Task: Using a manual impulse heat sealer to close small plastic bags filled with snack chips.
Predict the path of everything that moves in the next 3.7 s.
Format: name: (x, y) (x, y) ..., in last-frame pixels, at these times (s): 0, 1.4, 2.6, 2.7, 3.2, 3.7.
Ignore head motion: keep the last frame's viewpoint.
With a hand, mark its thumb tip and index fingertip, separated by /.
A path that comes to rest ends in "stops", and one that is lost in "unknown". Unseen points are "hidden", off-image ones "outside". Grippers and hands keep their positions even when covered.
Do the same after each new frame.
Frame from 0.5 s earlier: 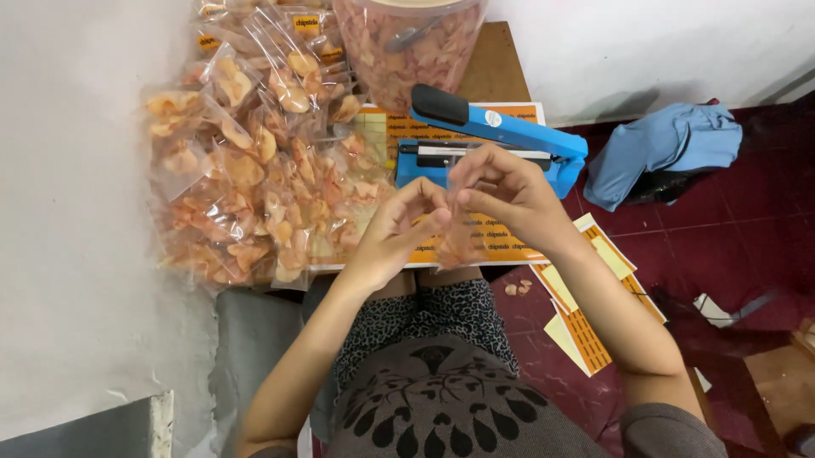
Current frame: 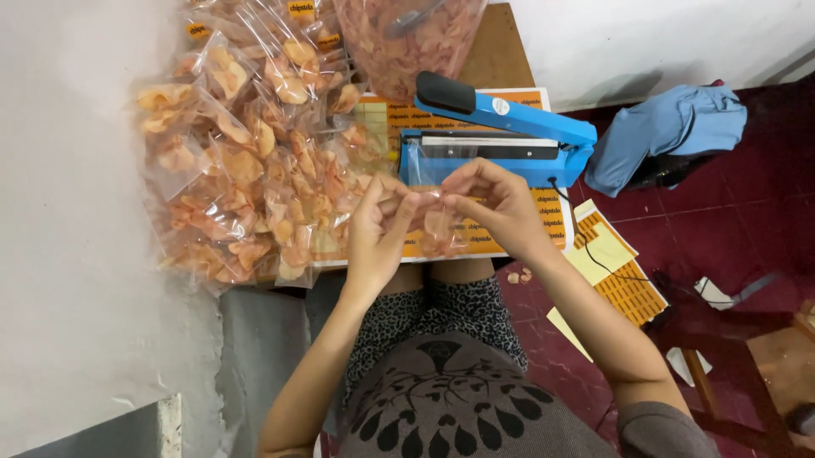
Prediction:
small clear plastic bag of chips: (437, 219) (448, 191) (522, 194) (523, 192) (507, 190) (508, 186)
left hand: (415, 192)/(413, 198) (434, 163)/(441, 147) (524, 155)/(543, 149) (529, 157)/(544, 144) (500, 159)/(511, 151) (494, 147)/(505, 151)
right hand: (446, 199)/(447, 182) (463, 198)/(467, 166) (544, 167)/(544, 156) (544, 162)/(541, 154) (525, 158)/(522, 159) (519, 165)/(516, 169)

